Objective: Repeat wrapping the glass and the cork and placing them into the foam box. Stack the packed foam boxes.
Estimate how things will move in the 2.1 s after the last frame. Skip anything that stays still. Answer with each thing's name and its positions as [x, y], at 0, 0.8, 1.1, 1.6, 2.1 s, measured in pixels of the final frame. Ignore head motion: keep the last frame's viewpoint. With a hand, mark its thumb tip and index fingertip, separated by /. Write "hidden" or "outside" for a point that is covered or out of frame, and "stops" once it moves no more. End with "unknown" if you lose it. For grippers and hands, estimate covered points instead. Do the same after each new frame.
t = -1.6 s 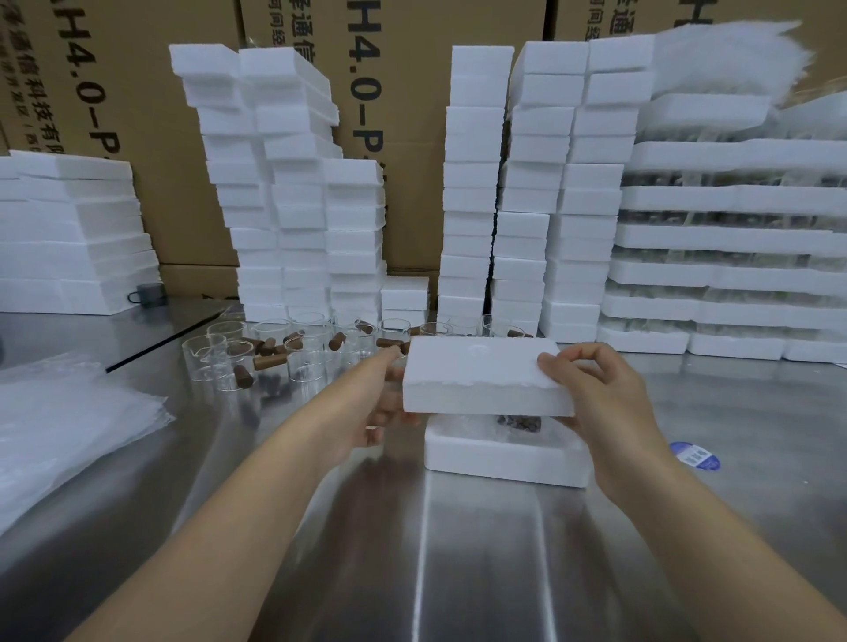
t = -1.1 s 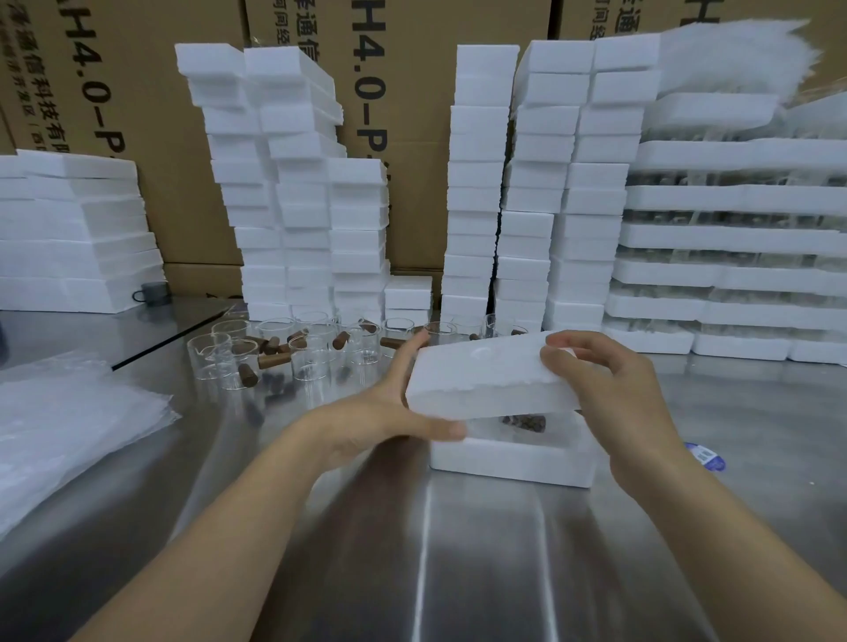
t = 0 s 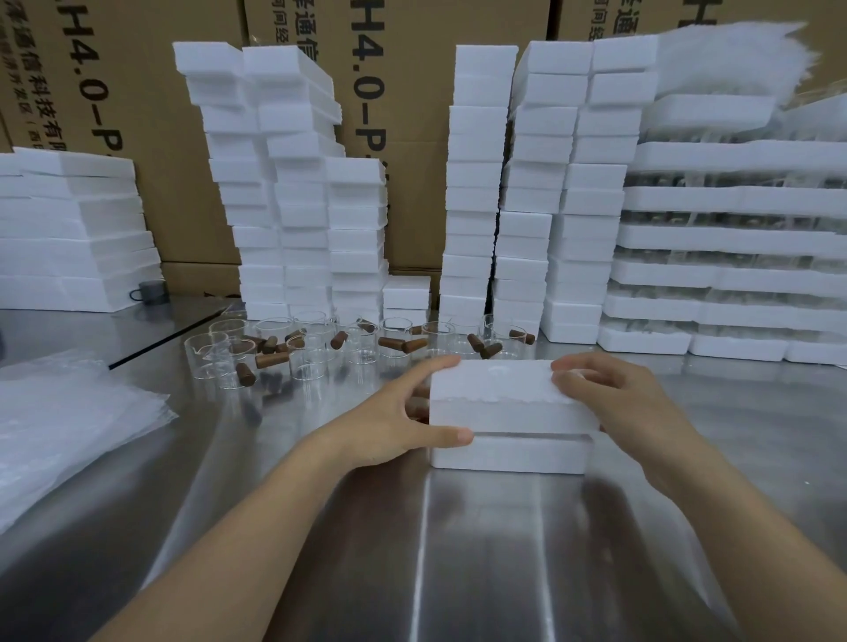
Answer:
white foam box lid: [510, 396] [508, 398] [509, 396] [512, 394] [528, 381]
white foam box base: [508, 453] [509, 454] [509, 451] [511, 452] [529, 432]
left hand: [467, 435]/[461, 357] [476, 437]/[459, 362] [471, 379]/[464, 347] [474, 386]/[441, 345] [494, 391]/[461, 346]
right hand: [554, 371]/[550, 363] [552, 365]/[552, 360] [550, 373]/[549, 361] [557, 379]/[570, 359] [573, 365]/[575, 343]

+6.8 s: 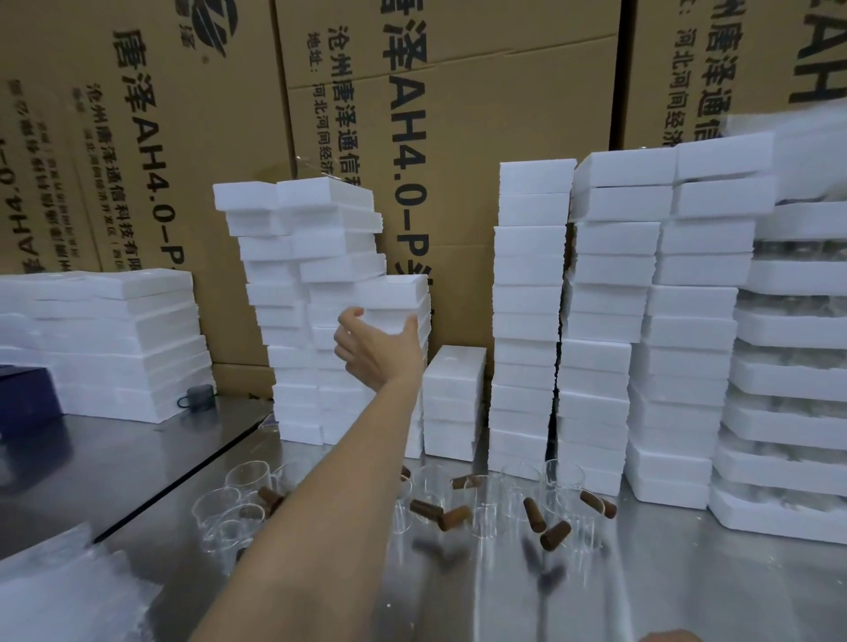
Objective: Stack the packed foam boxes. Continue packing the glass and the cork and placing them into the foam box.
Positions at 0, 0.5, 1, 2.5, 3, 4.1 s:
glass cup with wooden handle: [236, 540] [236, 540] [236, 540] [236, 540] [237, 540] [311, 483]

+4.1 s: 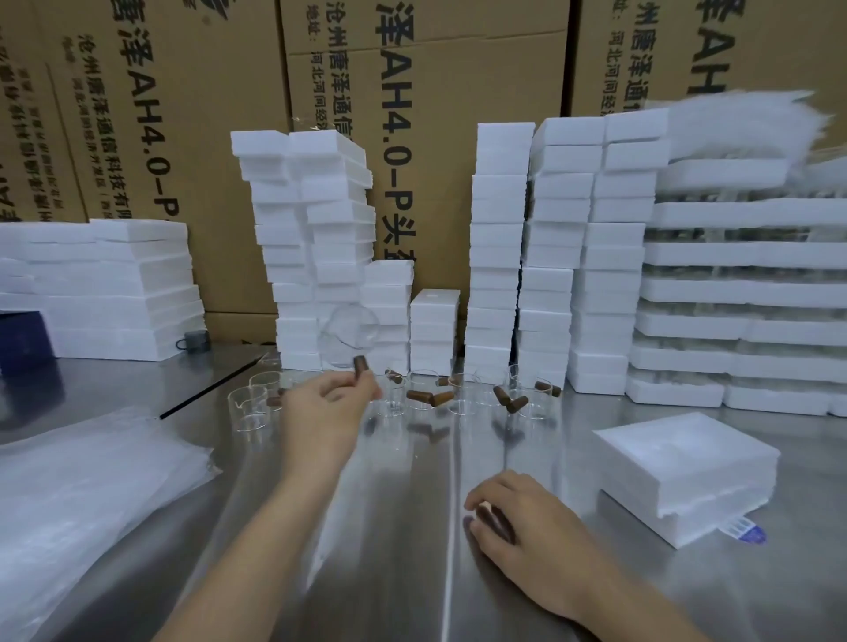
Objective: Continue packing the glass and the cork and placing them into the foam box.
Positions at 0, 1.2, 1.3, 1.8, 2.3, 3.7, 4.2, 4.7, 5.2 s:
glass cup with wooden handle: [351, 339] [447, 334] [447, 335] [450, 333] [478, 397] [476, 432] [471, 428] [466, 430] [463, 429]
left hand: [367, 371]/[377, 383] [443, 373]/[451, 410] [444, 370]/[445, 412] [434, 362]/[466, 398] [440, 393]/[446, 437] [506, 464]/[482, 392] [497, 453]/[472, 393] [494, 453]/[474, 392] [490, 458]/[474, 394]
right hand: [473, 516]/[468, 505] [471, 513]/[463, 496] [471, 515]/[465, 498] [472, 517]/[455, 486] [491, 459]/[499, 421] [464, 484]/[502, 422] [468, 476]/[492, 413] [466, 477]/[488, 422] [472, 471]/[484, 423]

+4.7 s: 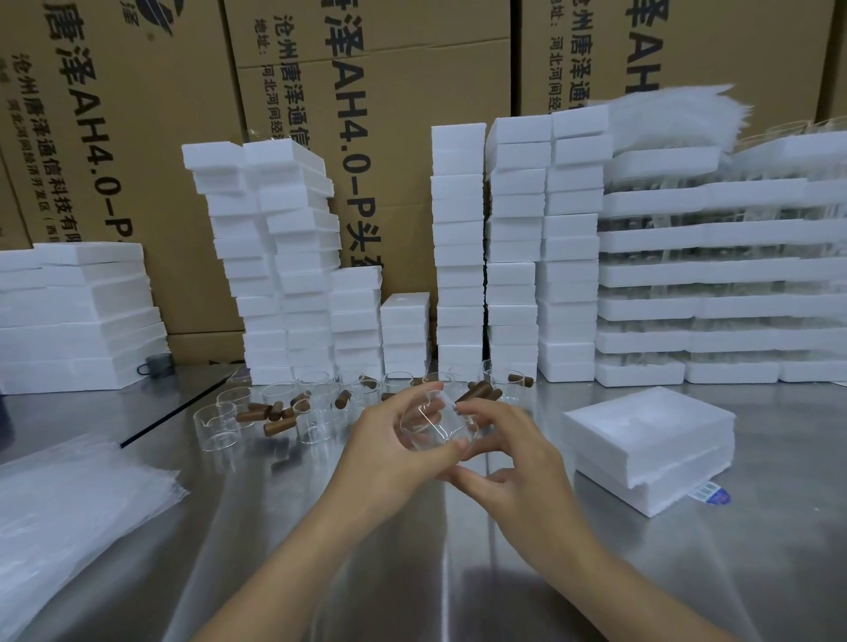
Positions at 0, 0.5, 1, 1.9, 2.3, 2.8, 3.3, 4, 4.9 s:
glass cup with wooden handle: [438, 421] [434, 420] [444, 432] [420, 405] [423, 411] [419, 407] [407, 404] [453, 417] [449, 412]
left hand: [466, 440]/[443, 383] [462, 444]/[444, 385] [454, 400]/[455, 406] [453, 399]/[418, 384] [460, 409]/[417, 384] [434, 390]/[417, 389] [411, 378]/[405, 390] [473, 446]/[456, 375] [471, 439]/[448, 372]
right hand: [440, 467]/[457, 409] [445, 460]/[454, 411] [431, 470]/[457, 407] [455, 445]/[452, 421] [464, 442]/[458, 445] [496, 452]/[503, 471] [370, 618]/[349, 611] [474, 394]/[436, 446] [468, 414]/[460, 414]

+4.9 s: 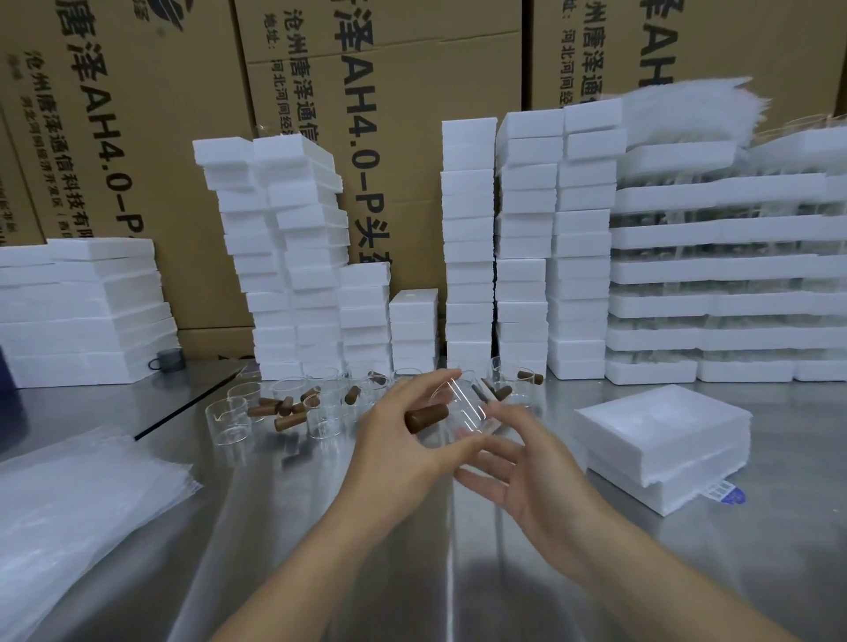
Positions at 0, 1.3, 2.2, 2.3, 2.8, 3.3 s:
glass cup with wooden handle: [462, 408] [471, 413] [480, 412] [485, 410] [536, 393] [519, 392]
bubble wrap bag: hidden hidden [49, 468] [115, 396] [416, 477] [408, 473]
left hand: [484, 435]/[461, 369] [395, 400]/[392, 379] [158, 439]/[115, 447] [194, 391]/[150, 387] [459, 492]/[440, 466] [451, 464]/[452, 477]
right hand: [481, 410]/[472, 410] [477, 446]/[473, 455] [480, 446]/[476, 455] [483, 444]/[480, 452] [534, 416]/[527, 425] [519, 420]/[516, 430]

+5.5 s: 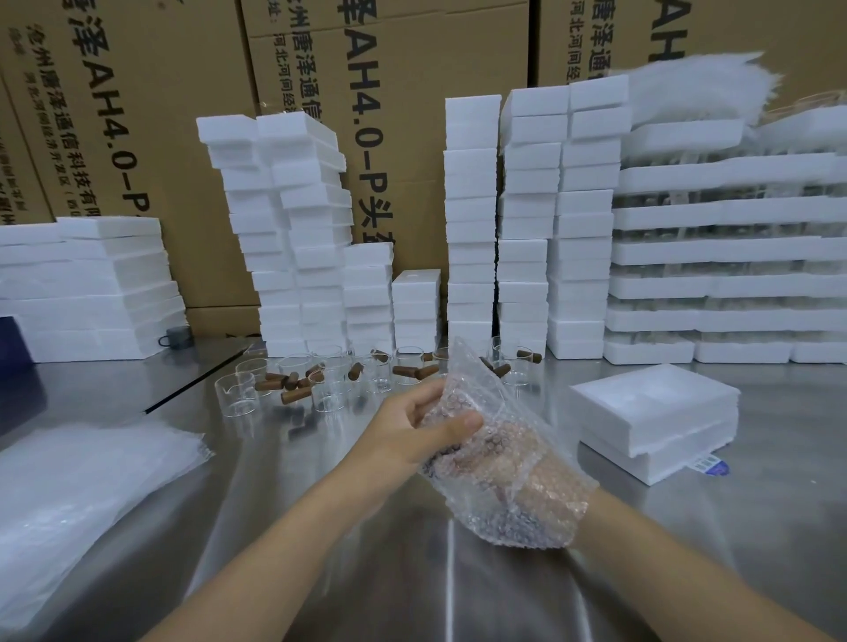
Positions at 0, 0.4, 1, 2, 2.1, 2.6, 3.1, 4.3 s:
glass cup with wooden handle: [457, 430] [442, 419] [432, 426] [425, 423] [423, 424] [432, 425] [427, 427] [438, 428]
bubble wrap bag: [500, 457] [486, 427] [453, 416] [432, 416] [434, 410] [454, 409] [431, 412] [439, 420]
left hand: [485, 412]/[481, 380] [454, 379]/[442, 362] [436, 374]/[441, 384] [432, 376]/[443, 389] [428, 375]/[436, 386] [441, 377]/[447, 389] [438, 382]/[441, 390] [445, 375]/[455, 367]

